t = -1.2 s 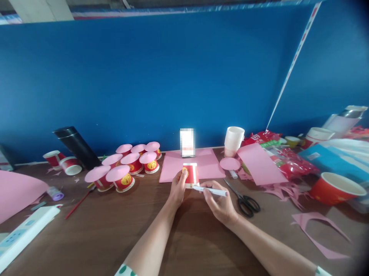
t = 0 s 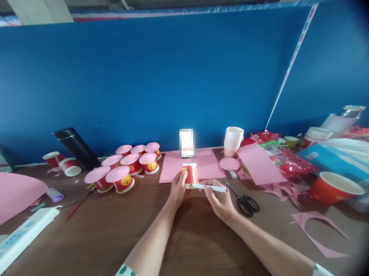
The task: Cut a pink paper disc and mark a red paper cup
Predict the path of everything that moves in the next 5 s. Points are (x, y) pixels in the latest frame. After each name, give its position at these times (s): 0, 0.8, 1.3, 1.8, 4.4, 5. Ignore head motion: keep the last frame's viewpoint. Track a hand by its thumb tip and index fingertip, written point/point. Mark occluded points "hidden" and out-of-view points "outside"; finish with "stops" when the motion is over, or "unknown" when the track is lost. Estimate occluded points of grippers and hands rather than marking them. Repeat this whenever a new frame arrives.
left hand: (185, 171)/(190, 176) (186, 171)/(190, 177) (186, 171)/(190, 177) (184, 171)/(190, 176) (177, 170)/(185, 174) (179, 170)/(184, 173)
right hand: (206, 187)/(202, 187) (206, 185)/(203, 189) (207, 183)/(204, 188) (208, 182)/(204, 187) (201, 188)/(203, 173) (201, 188)/(202, 174)

